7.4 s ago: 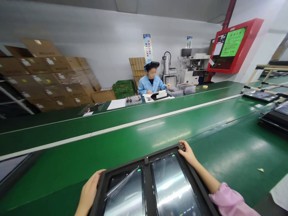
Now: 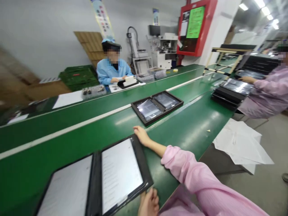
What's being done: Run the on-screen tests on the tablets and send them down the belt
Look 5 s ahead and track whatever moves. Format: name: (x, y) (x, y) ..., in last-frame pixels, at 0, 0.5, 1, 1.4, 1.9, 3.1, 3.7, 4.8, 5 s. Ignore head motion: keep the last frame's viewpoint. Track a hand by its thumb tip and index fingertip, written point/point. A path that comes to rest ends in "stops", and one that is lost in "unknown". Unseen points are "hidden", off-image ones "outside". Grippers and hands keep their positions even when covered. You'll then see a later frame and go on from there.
pair of tablets on narrow black foam pads: (96, 183) (124, 198) stops
right hand: (134, 130)/(132, 131) (134, 184)/(127, 174) (158, 141)/(151, 137) (166, 147)/(156, 143) (144, 212)/(137, 193) (148, 182)/(139, 167) (140, 143)/(137, 144) (141, 142)/(139, 150) (143, 141)/(139, 149)

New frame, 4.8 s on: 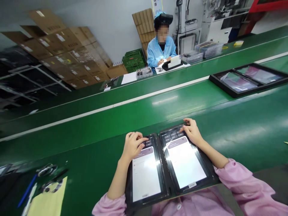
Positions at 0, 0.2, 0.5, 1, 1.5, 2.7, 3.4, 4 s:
left hand: (144, 143)/(147, 139) (149, 130)/(152, 135) (150, 133)/(156, 134) (152, 130)/(154, 136) (152, 132)/(156, 131) (150, 137)/(156, 132) (144, 130)/(147, 130) (151, 159)/(156, 133)
right hand: (184, 125)/(179, 131) (185, 125)/(180, 130) (185, 125)/(179, 131) (185, 125)/(179, 131) (185, 125)/(183, 125) (180, 133)/(177, 131) (186, 128)/(184, 119) (189, 145)/(188, 128)

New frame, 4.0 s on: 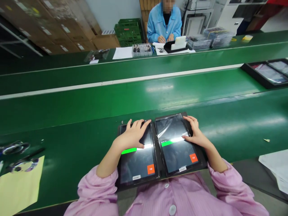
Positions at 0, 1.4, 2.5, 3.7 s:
left hand: (143, 145)/(150, 120) (154, 128)/(153, 129) (127, 129)/(131, 121) (150, 118)/(151, 123)
right hand: (183, 134)/(184, 118) (187, 129)/(185, 123) (189, 121)/(190, 114) (190, 120)/(190, 115)

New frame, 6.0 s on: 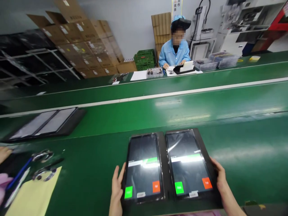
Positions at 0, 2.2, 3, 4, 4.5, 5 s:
pair of tablets on narrow black foam pads: (166, 165) (162, 156) (162, 113) stops
pair of tablets on wide black foam sheet: (46, 123) (46, 123) (46, 123) (67, 127) (73, 128) (134, 149)
left hand: (118, 183)/(115, 166) (171, 168)/(175, 162) (160, 127)/(159, 127) unknown

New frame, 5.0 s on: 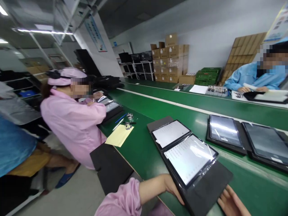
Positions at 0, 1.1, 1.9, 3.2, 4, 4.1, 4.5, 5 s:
pair of tablets on wide black foam sheet: (181, 144) (207, 189) stops
left hand: (188, 204)/(191, 202) (170, 176)/(176, 164) (165, 181)/(174, 167) (171, 178)/(176, 161) (205, 174)/(211, 155) (205, 176)/(211, 157) (202, 173)/(208, 162) (197, 152)/(195, 149)
right hand: (231, 189)/(219, 181) outside/(213, 208) outside/(225, 203) outside/(266, 211) (253, 180)/(237, 168) (252, 180)/(234, 171) (261, 182)/(238, 176) (261, 177)/(240, 171)

